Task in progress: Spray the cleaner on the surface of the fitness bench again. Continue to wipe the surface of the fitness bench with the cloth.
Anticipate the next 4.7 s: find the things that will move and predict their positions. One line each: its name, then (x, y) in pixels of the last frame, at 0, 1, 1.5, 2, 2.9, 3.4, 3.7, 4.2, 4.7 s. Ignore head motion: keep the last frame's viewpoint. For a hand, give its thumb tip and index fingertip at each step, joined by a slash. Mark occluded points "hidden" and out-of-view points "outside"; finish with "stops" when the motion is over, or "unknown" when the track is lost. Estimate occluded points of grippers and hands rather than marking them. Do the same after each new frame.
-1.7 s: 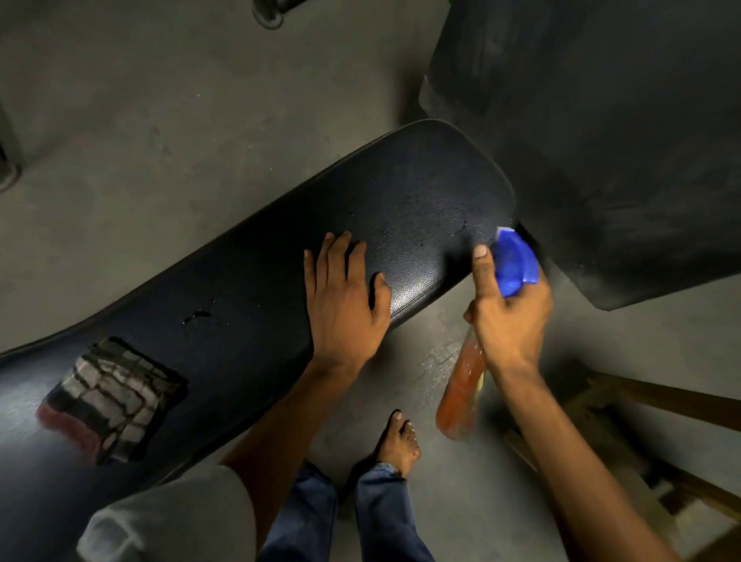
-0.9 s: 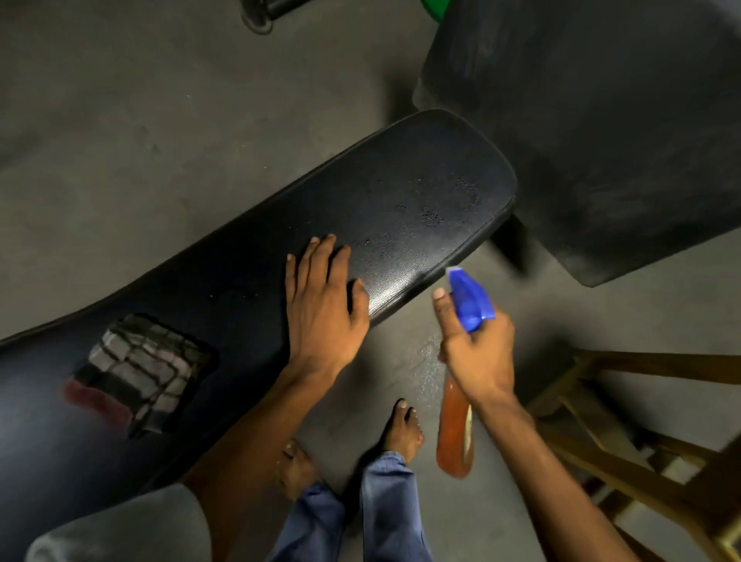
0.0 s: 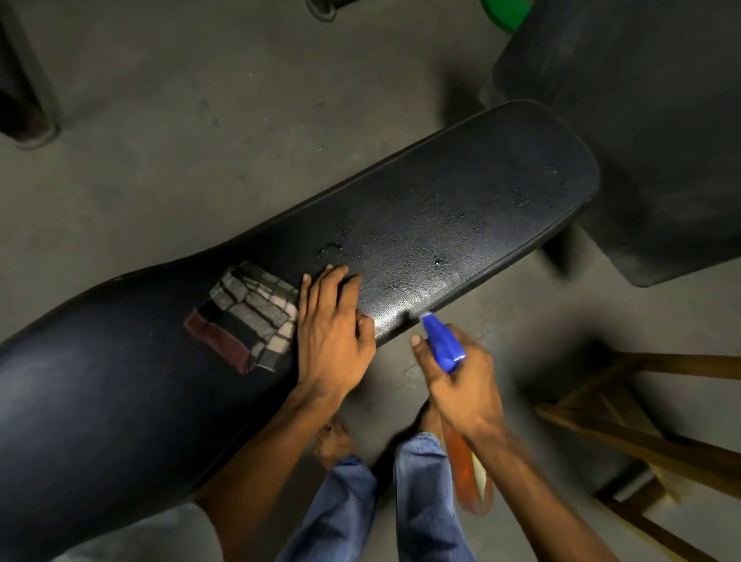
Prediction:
spray bottle with blue trigger head: (456, 414) outside outside stops
folded checked cloth with red stripe: (247, 319) (247, 319) (247, 319) (247, 319) (252, 331) (324, 249) (331, 242) (343, 228) (402, 213)
right hand: (415, 336)/(434, 356) outside outside outside (250, 290)/(235, 278) (336, 217)/(334, 195) (300, 250)/(292, 210) (314, 239)/(306, 200) (373, 218)/(370, 185)

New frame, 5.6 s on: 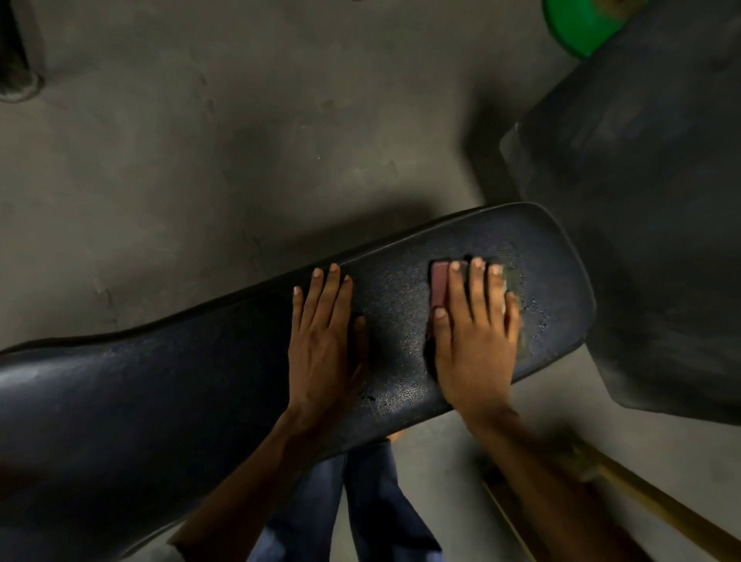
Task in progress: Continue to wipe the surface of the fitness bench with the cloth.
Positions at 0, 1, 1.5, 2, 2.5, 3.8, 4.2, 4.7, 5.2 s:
folded checked cloth with red stripe: (476, 306) (565, 271) (543, 240) (522, 336) (476, 379) (265, 468) (112, 467) (155, 495) (282, 371)
left hand: (354, 315)/(341, 275) (427, 302)/(425, 258) (438, 306)/(436, 265) (430, 303)/(426, 258) (391, 317)/(379, 267) (316, 453)/(300, 401) (177, 429)/(144, 391) (188, 456)/(171, 409) (215, 406)/(195, 366)
right hand: (446, 307)/(464, 263) (527, 263)/(550, 225) (503, 216)/(513, 188) (475, 335)/(491, 293) (435, 379)/(444, 333) (338, 393)/(335, 350) (315, 389)/(319, 346) (220, 442)/(214, 394) (300, 345)/(307, 293)

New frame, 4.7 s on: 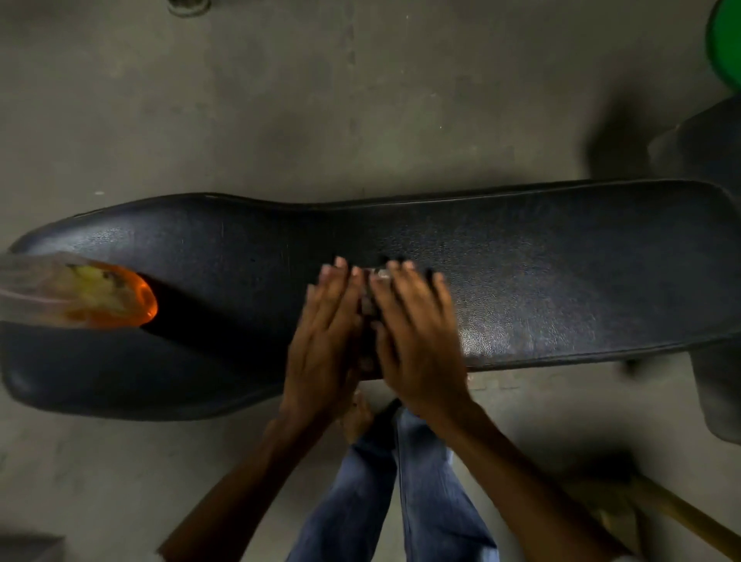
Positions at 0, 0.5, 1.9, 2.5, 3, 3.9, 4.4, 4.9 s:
folded checked cloth with red stripe: (373, 315) (476, 259) (680, 274) (716, 227) (684, 286) (408, 270) (276, 282) (240, 318)
left hand: (352, 318)/(346, 273) (377, 285)/(369, 244) (469, 256)/(461, 220) (517, 257)/(514, 218) (503, 254)/(504, 213) (271, 314)/(263, 276) (222, 362)/(199, 320) (146, 355)/(113, 367)
right hand: (376, 318)/(383, 272) (466, 253)/(484, 207) (677, 263)/(717, 234) (723, 207)/outside (682, 276)/(723, 253) (395, 265)/(416, 222) (259, 285)/(258, 238) (220, 328)/(232, 279)

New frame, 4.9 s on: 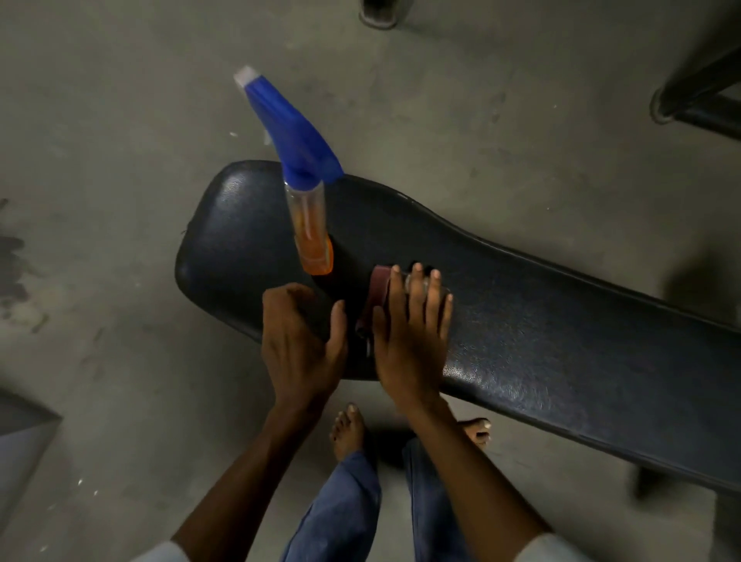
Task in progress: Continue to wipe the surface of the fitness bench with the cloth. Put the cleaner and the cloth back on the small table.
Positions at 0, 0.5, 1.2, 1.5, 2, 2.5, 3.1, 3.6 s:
spray bottle with blue trigger head: (306, 197) (311, 207) (407, 164) outside hidden hidden outside outside
folded checked cloth with red stripe: (399, 305) (403, 296) (506, 309) outside outside hidden outside outside
left hand: (337, 303)/(308, 301) (351, 236)/(292, 204) (428, 245)/(394, 211) outside/(708, 291) unknown
right hand: (382, 306)/(404, 270) (393, 310)/(434, 298) (481, 327)/(516, 304) (723, 455)/outside outside unknown

